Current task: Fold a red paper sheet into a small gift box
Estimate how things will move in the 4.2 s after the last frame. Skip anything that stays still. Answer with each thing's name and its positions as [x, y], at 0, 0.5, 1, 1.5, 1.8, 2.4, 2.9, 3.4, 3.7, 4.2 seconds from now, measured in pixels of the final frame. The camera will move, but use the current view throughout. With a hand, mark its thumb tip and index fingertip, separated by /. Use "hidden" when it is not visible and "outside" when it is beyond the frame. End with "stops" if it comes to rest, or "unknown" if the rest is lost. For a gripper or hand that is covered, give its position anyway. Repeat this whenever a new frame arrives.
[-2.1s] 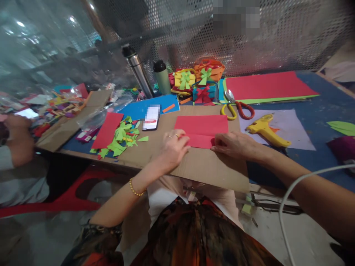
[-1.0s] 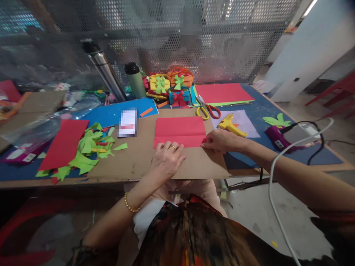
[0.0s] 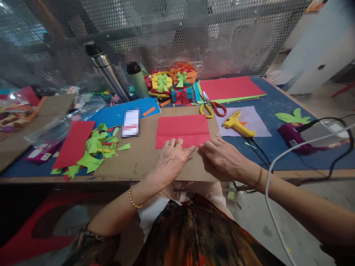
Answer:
red paper sheet: [183, 132] [183, 132] [183, 132] [160, 145] [160, 148] [158, 147] [180, 147] [185, 151] [182, 152] [183, 154]
left hand: [190, 154]/[192, 146] [165, 155]/[171, 149] [172, 160]/[169, 142] [185, 175]/[176, 150] [157, 151]/[161, 137] [162, 168]/[165, 147] [187, 186]/[183, 162] [177, 179]/[182, 160] [175, 176]/[178, 155] [180, 189]/[178, 154]
right hand: [203, 157]/[204, 158] [205, 158]/[205, 160] [204, 158]/[203, 160] [194, 162]/[188, 156] [175, 194]/[168, 172] [181, 187]/[174, 162] [195, 173]/[188, 151] [208, 180]/[197, 161] [212, 189]/[200, 158] [195, 161]/[192, 143]

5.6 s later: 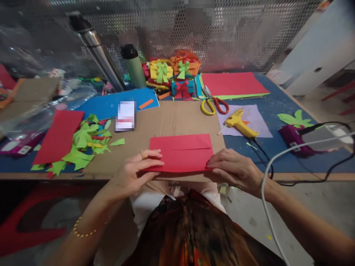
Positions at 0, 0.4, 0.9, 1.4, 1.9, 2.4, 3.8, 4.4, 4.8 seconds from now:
left hand: [155, 168]/[164, 165] [153, 151]/[152, 145] [156, 154]/[149, 138] [151, 154]/[151, 140] [155, 160]/[153, 140] [149, 160]/[153, 147] [148, 159]/[161, 153] stops
right hand: [214, 168]/[206, 169] [205, 149]/[204, 154] [201, 151]/[208, 151] [202, 150]/[207, 152] [200, 152]/[207, 152] [200, 153]/[207, 152] [205, 153]/[210, 145] [206, 154]/[212, 148] [203, 159]/[193, 153]

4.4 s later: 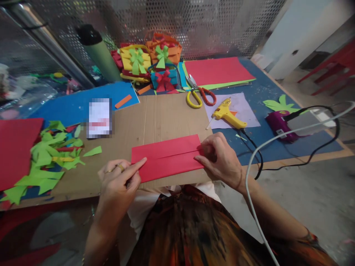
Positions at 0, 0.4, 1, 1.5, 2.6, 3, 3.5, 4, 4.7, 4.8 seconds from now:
left hand: [133, 168]/[147, 159] [134, 168]/[146, 160] [134, 170]/[142, 155] [134, 170]/[139, 153] [140, 171]/[151, 161] [144, 172]/[166, 159] [151, 175]/[170, 159] [145, 171]/[169, 158] [151, 171]/[168, 159] [149, 170]/[170, 159]
right hand: [196, 155]/[202, 148] [193, 160]/[182, 156] [192, 164]/[184, 162] [193, 163]/[184, 162] [192, 163]/[182, 161] [193, 164]/[183, 159] [177, 184]/[169, 173] [193, 181]/[190, 170] [169, 198]/[168, 158] [173, 194]/[172, 158]

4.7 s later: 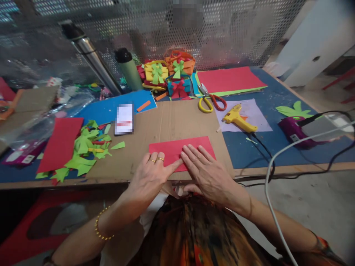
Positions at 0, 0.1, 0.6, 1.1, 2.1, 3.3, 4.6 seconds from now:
left hand: [165, 165]/[181, 156] [163, 165]/[182, 156] [190, 181]/[190, 162] [190, 187]/[187, 166] [185, 189]/[180, 168] [192, 181]/[189, 163] [185, 190]/[176, 151]
right hand: [181, 190]/[181, 154] [184, 189]/[184, 155] [195, 173]/[185, 156] [196, 174]/[187, 155] [199, 174]/[187, 155] [188, 188]/[190, 162] [190, 183]/[189, 152]

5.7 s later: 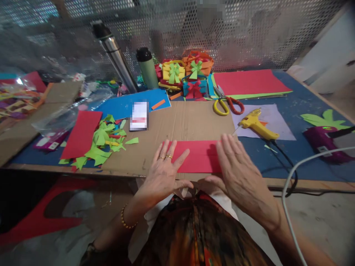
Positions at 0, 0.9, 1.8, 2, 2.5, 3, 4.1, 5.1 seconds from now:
red paper sheet: [199, 157] [191, 156] [195, 156] [192, 156] [199, 160] [202, 157] [197, 157] [190, 157]
left hand: [194, 189]/[188, 150] [175, 179]/[165, 147] [187, 185]/[177, 146] [173, 178]/[169, 150] [182, 173]/[177, 155] [185, 167]/[187, 150] [176, 171]/[178, 174] [164, 149]/[167, 139]
right hand: [200, 180]/[211, 143] [203, 179]/[208, 153] [208, 176]/[208, 154] [204, 178]/[208, 153] [198, 192]/[199, 156] [197, 185]/[191, 169] [201, 187]/[194, 178] [201, 182]/[186, 174]

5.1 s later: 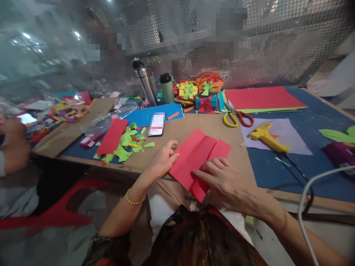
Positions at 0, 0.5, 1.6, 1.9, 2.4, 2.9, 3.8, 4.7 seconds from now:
red paper sheet: [199, 162] [205, 160] [206, 145] [206, 147] [204, 148] stops
left hand: [176, 153]/[178, 145] [176, 163]/[180, 158] [184, 139]/[183, 134] [183, 142]/[189, 132] [183, 142]/[188, 139] [181, 142]/[186, 138] [180, 143]/[186, 139] [179, 145]/[185, 140]
right hand: [207, 186]/[193, 176] [237, 181]/[223, 178] [228, 150]/[232, 138] [229, 151]/[226, 154] [230, 153]/[226, 155] [229, 155]/[224, 155] [228, 152]/[221, 151] [227, 153]/[222, 150]

